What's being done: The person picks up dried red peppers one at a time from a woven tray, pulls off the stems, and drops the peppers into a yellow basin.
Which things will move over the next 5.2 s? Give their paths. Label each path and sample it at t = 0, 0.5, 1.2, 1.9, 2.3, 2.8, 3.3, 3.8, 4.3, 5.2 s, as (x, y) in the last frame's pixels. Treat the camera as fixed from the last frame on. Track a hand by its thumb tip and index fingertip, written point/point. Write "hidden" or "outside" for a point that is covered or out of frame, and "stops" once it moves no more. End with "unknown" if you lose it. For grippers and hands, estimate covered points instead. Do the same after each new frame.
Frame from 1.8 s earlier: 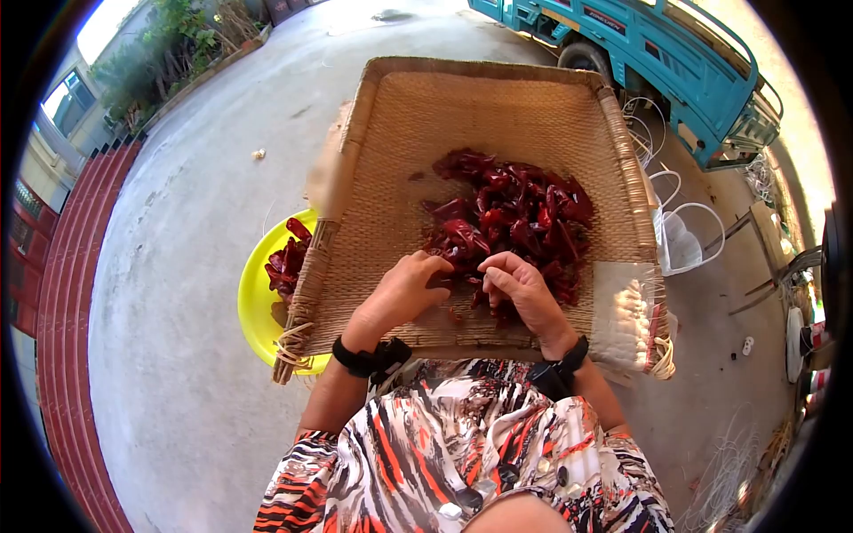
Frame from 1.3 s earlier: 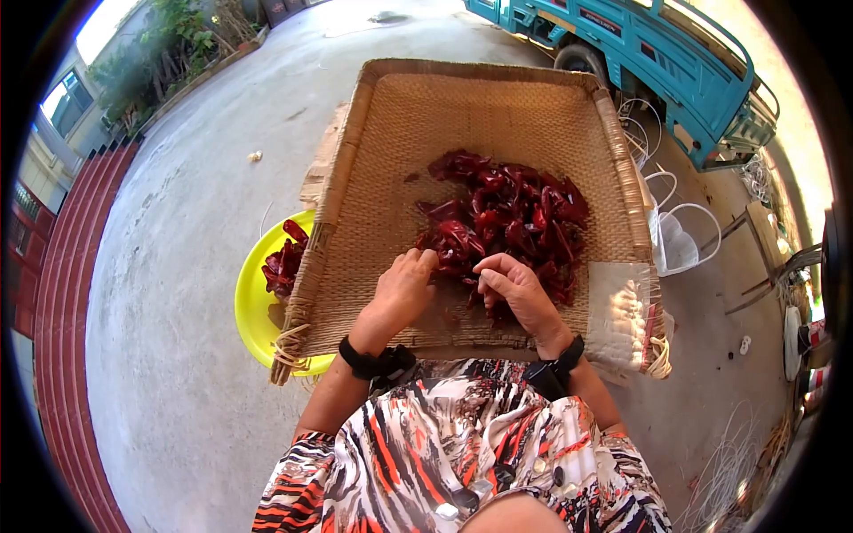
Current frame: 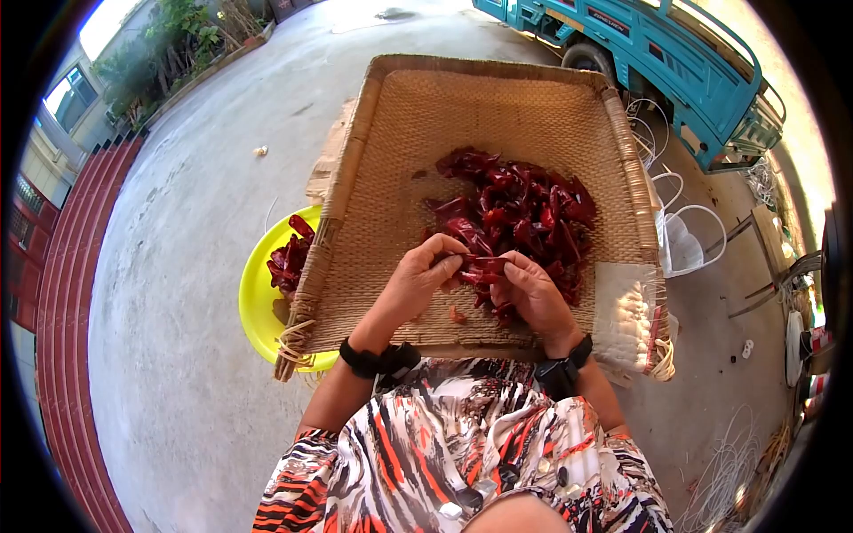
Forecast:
slender dried red pepper: (481, 268) (412, 203) (410, 227) (484, 279) (480, 284) (484, 282) (391, 198) hidden hidden hidden
left hand: (460, 259)/(466, 257) (383, 216)/(388, 215) (400, 224)/(402, 218) (479, 274)/(473, 272) (480, 276)/(472, 275) (478, 267)/(477, 275) (372, 213)/(380, 204) (401, 227)/(409, 218) (469, 311)/(481, 285) (486, 295)/(484, 290)
right hand: (509, 261)/(496, 263) (511, 257)/(496, 255) (508, 259)/(495, 255) (494, 275)/(486, 273) (490, 278)/(483, 275) (494, 274)/(488, 269) (506, 260)/(496, 259) (504, 262)/(494, 261) (505, 262)/(496, 260) (492, 276)/(488, 271)

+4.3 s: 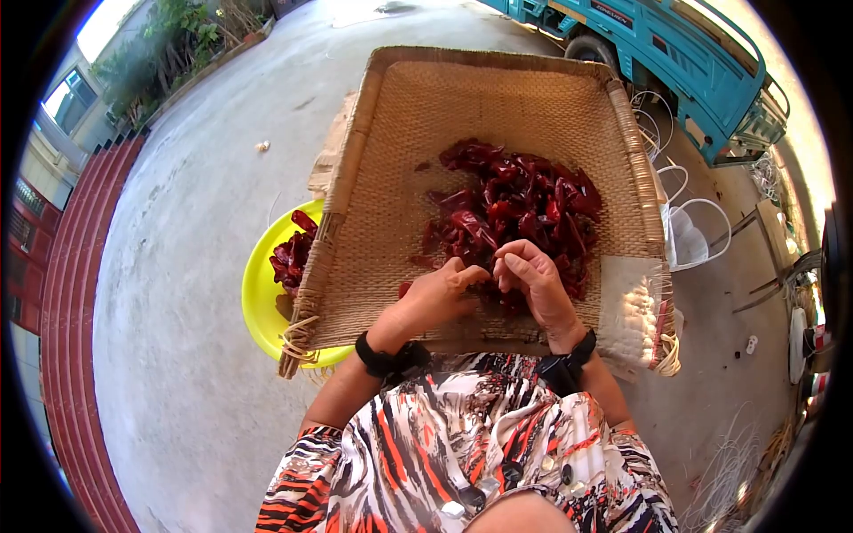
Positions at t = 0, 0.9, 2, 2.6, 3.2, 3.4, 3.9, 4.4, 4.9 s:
short wide dried red pepper: (405, 289) (405, 289) (405, 289) (478, 285) (438, 215) (301, 196) hidden hidden hidden
left hand: (474, 305)/(486, 278) (491, 289)/(489, 284) (402, 275)/(401, 247) (456, 277)/(455, 269) (403, 214)/(408, 214) (285, 208)/(287, 205) (434, 238)/(440, 229) (469, 257)/(467, 248) (456, 237)/(448, 222)
right hand: (510, 255)/(501, 253) (497, 270)/(493, 265) (512, 254)/(505, 250) (482, 289)/(480, 274) (533, 244)/(515, 242) (532, 245)/(516, 242) (492, 272)/(485, 255) (512, 249)/(506, 248) (510, 255)/(507, 254)

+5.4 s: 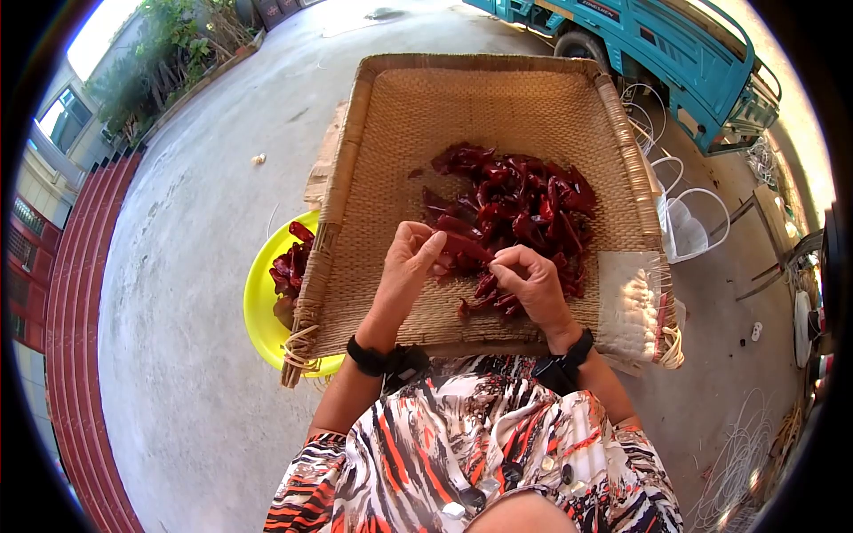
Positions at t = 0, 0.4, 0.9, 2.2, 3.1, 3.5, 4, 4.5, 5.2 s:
large dried red pepper: (464, 248) (471, 251) (289, 214) hidden hidden hidden hidden hidden hidden
dark dried red pepper: (456, 225) (456, 225) (456, 225) (474, 250) (488, 263) (404, 201) hidden hidden hidden
left hand: (436, 235)/(438, 231) (442, 241)/(444, 243) (276, 227)/(279, 218) (471, 259)/(466, 238) (478, 251)/(477, 252) (381, 208)/(383, 204) (384, 216)/(391, 207) (460, 297)/(466, 266) (475, 262)/(469, 262)
right hand: (497, 269)/(497, 268) (495, 265)/(495, 265) (500, 257)/(496, 259) (498, 259)/(494, 260) (513, 248)/(502, 253) (519, 244)/(506, 242) (515, 248)/(503, 245) (513, 249)/(503, 246) (485, 279)/(482, 267)

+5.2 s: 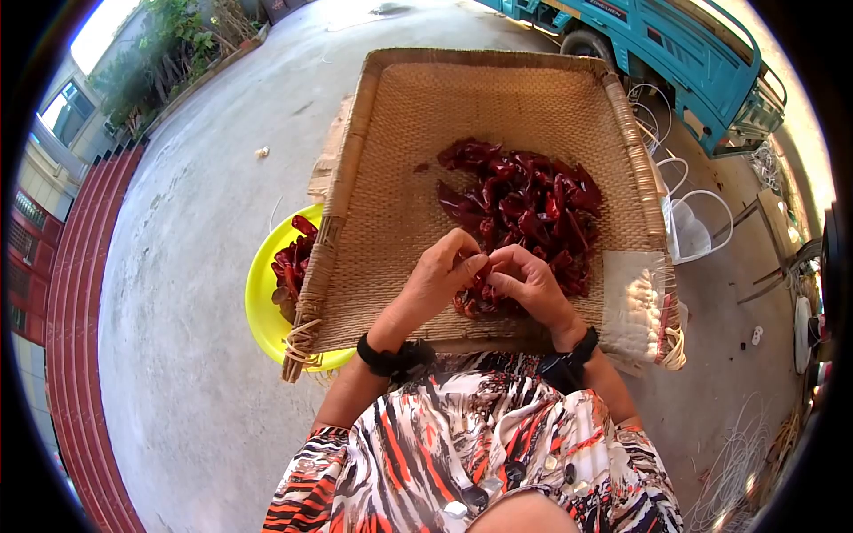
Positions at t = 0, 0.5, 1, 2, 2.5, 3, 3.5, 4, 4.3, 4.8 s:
small dried red pepper: (482, 268) (486, 271) (374, 199) (383, 235) stops
long glossy dried red pepper: (470, 263) (470, 263) (470, 263) hidden hidden hidden (478, 247) (477, 248) (473, 247) (321, 202)
left hand: (481, 258)/(475, 259) (481, 257)/(478, 264) (361, 203)/(363, 200) (472, 304)/(487, 262) (471, 298)/(479, 275) (466, 290)/(469, 273) (475, 250)/(478, 248) (468, 244)/(481, 243) (460, 242)/(472, 245) (307, 218)/(329, 207)

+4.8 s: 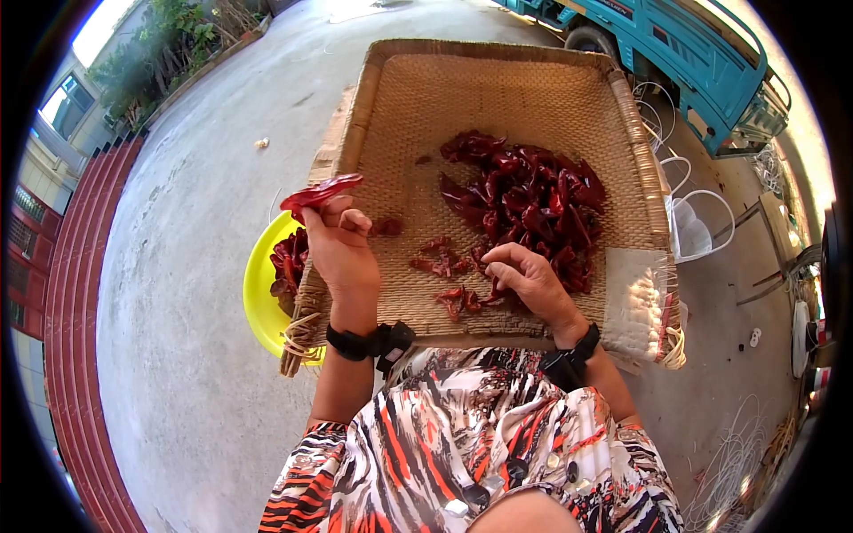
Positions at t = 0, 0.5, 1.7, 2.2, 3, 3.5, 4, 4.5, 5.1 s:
torn dried red pepper piece: hidden hidden hidden hidden (475, 276) (472, 263) (481, 270) (382, 242) (270, 213)
left hand: (307, 209)/(330, 198) (325, 209)/(322, 194) (460, 287)/(474, 270) (449, 281)/(459, 264) (478, 256)/(474, 252) (462, 240)/(461, 234) (483, 251)/(483, 241) (494, 267)/(497, 251) (280, 203)/(266, 194)
right hand: (493, 266)/(485, 261) (492, 268)/(485, 262) (492, 269)/(484, 261) (493, 268)/(484, 262) (487, 280)/(482, 273) (491, 272)/(487, 269) (483, 282)/(473, 276) (492, 269)/(490, 264) (497, 263)/(490, 256)

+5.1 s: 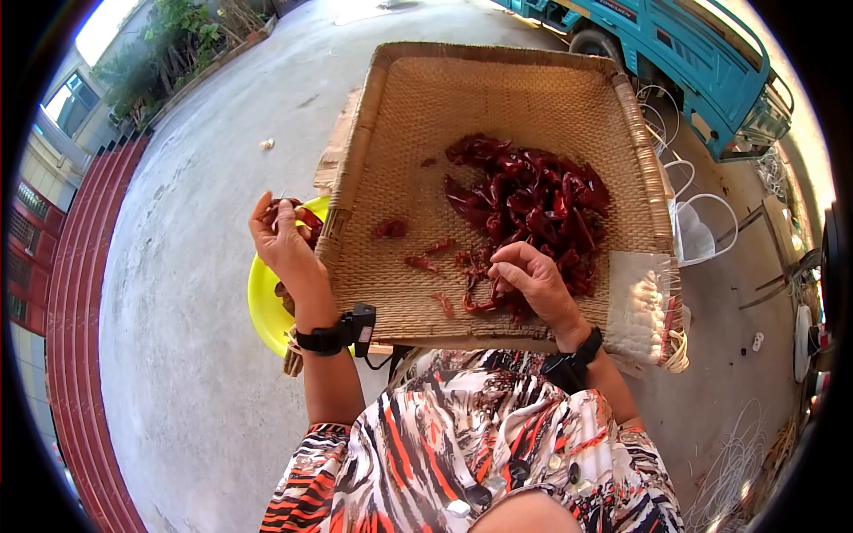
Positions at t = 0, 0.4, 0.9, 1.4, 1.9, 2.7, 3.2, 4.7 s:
small dried red pepper: (389, 229) (389, 229) (409, 234) (428, 239) (503, 266) (340, 185) hidden hidden
left hand: (287, 204)/(272, 194) (299, 212)/(276, 209) (413, 267)/(418, 236) (417, 240)/(423, 223) (481, 256)/(486, 253) (328, 200)/(328, 190) (396, 212)/(394, 193) (479, 269)/(482, 264)
right hand: (502, 265)/(495, 259) (501, 267)/(493, 262) (499, 268)/(492, 265) (500, 268)/(493, 264) (492, 278)/(486, 252) (500, 265)/(493, 252) (499, 267)/(493, 254) (493, 273)/(489, 275)

